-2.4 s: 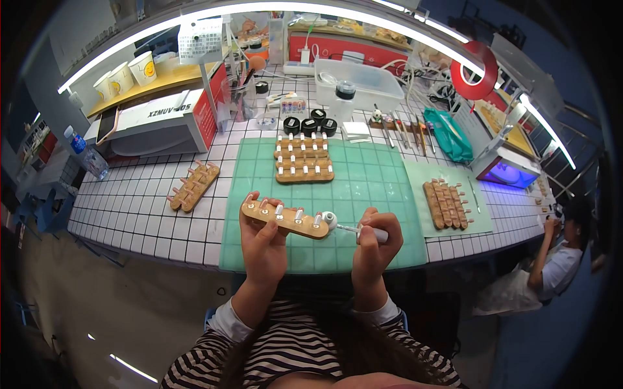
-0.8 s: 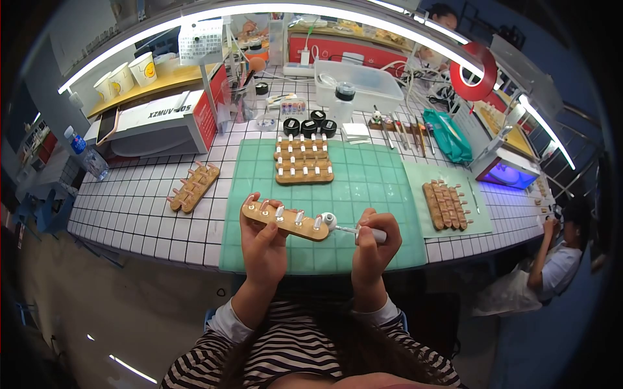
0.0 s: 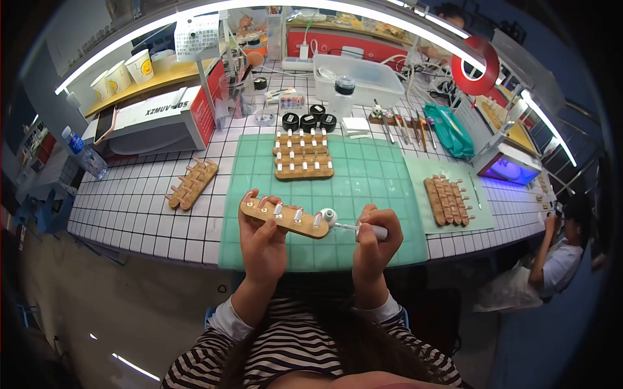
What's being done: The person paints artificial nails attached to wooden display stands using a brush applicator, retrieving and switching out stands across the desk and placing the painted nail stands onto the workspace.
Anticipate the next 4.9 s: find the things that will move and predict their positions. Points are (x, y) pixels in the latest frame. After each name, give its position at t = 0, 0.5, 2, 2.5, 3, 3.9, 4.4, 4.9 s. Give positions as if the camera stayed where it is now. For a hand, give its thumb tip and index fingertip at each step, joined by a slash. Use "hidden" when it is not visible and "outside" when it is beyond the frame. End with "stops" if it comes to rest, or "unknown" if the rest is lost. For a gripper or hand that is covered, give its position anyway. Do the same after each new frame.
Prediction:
light wooden nail stand: (284, 218) (282, 215) (288, 202) (292, 205) (291, 206) (295, 212) stops
white polish brush cap: (375, 231) (376, 231) (362, 211) (361, 207) (372, 211) (332, 239) (333, 242) (331, 237)
left hand: (274, 221)/(258, 189) (270, 220)/(254, 191) (271, 216)/(260, 192) (278, 222)/(266, 199) (279, 225)/(268, 201) (302, 215)/(274, 191) (300, 222)/(270, 201) (301, 228)/(272, 212)
right hand: (361, 227)/(366, 224) (365, 225)/(370, 222) (356, 201)/(358, 199) (359, 197)/(358, 195) (372, 201)/(368, 197) (326, 241)/(331, 223) (331, 248)/(335, 228) (326, 245)/(330, 224)

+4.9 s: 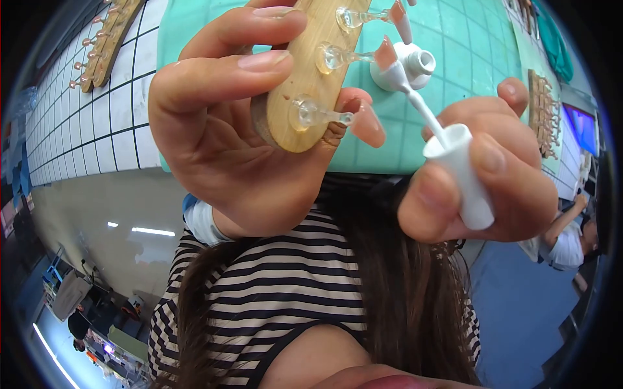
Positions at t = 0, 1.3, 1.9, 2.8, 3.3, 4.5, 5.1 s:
light wooden nail stand: (323, 47) (327, 47) (338, 37) (324, 39) (345, 40) (330, 44) (321, 11)
white polish brush cap: (460, 175) (459, 179) (481, 203) (453, 214) (487, 184) (465, 207) (521, 223)
left hand: (347, 91)/(233, 42) (325, 101)/(183, 74) (365, 98)/(248, 25) (342, 91)/(235, 47) (339, 104)/(211, 57) (326, 91)/(237, 73) (351, 102)/(228, 34)
right hand: (426, 173)/(488, 146) (478, 215)/(514, 165) (449, 239)/(532, 206) (428, 236)/(503, 189) (487, 238)/(511, 157) (447, 256)/(486, 185) (502, 233)/(540, 201)

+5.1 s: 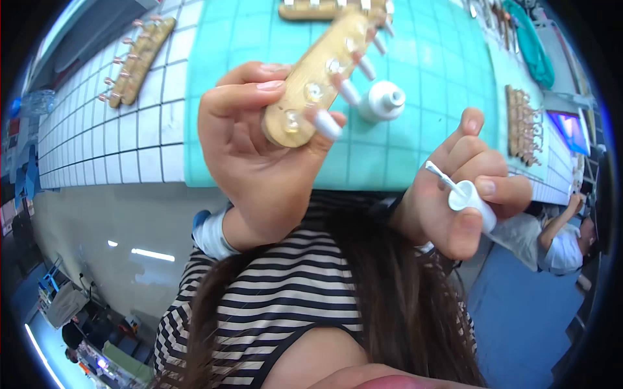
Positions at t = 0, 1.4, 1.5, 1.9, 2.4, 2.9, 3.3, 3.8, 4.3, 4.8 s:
light wooden nail stand: (323, 73) (340, 42) stops
dark stained wooden nail stand: hidden (126, 69) (128, 67) (66, 88) (251, 79) (275, 88) (277, 82) (286, 93) (294, 106) (298, 110)
white polish brush cap: (472, 204) (489, 153) (491, 151) (484, 146) (464, 143) (449, 139) (472, 146) (478, 152) (447, 154) (447, 156)
left hand: (342, 133)/(276, 94) (117, 111)/(76, 91) (125, 100)/(84, 74) (67, 107)/(42, 107) (156, 111)/(178, 53) (179, 118)/(200, 65) (223, 103)/(217, 49) (308, 121)/(254, 70) (325, 137)/(260, 94) (326, 157)/(254, 112)
right hand: (459, 214)/(484, 185) (477, 141)/(492, 131) (480, 139)/(495, 129) (471, 124)/(481, 117) (447, 121)/(456, 119) (430, 117)/(440, 113) (463, 134)/(476, 120) (459, 181)/(497, 126) (439, 152)/(476, 127) (440, 148)/(466, 140)

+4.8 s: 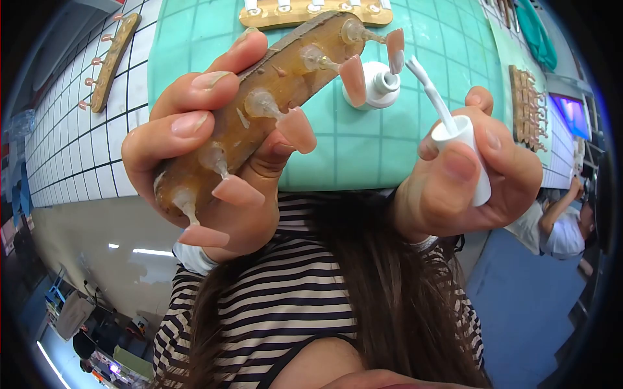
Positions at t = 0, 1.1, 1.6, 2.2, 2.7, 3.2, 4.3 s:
dark stained wooden nail stand: (256, 107) (268, 113) (278, 113) (286, 126) (290, 132) (298, 148) (309, 146)
white polish brush cap: (462, 159) (481, 165) (482, 169) (460, 162) (453, 179) (445, 205) (482, 178)
left hand: (299, 166)/(186, 123) (301, 187)/(200, 146) (305, 178)/(208, 145) (316, 192)/(221, 170) (334, 202)/(244, 180) (352, 166)/(267, 189) (344, 183)/(271, 176)
right hand: (453, 147)/(488, 137) (483, 181)/(499, 144) (496, 174)/(501, 139) (454, 158)/(489, 128) (460, 199)/(487, 157) (450, 203)/(488, 179) (510, 199)/(506, 161)

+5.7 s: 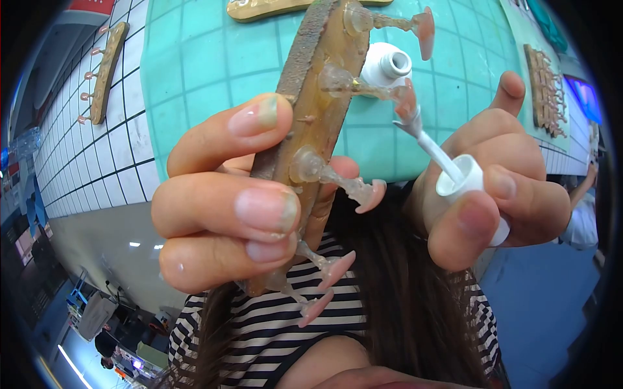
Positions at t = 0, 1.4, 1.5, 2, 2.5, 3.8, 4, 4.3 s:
dark stained wooden nail stand: (307, 146) (288, 83) (289, 85) (300, 102) (303, 103) (303, 107) (302, 99) (305, 100)
white polish brush cap: (471, 196) (460, 207) (451, 198) (493, 173) (486, 190) (466, 189) (478, 207) (449, 202)
left hand: (363, 177)/(260, 195) (333, 141)/(242, 124) (328, 122)/(234, 125) (324, 165)/(239, 155) (327, 172)/(258, 171) (268, 142)/(200, 144) (180, 165)/(124, 128) (288, 131)/(198, 96)
right hand: (485, 214)/(498, 169) (439, 197)/(515, 162) (422, 192)/(493, 160) (504, 219)/(521, 159) (491, 242)/(523, 175) (485, 231)/(507, 176) (479, 240)/(510, 185) (442, 255)/(491, 176)

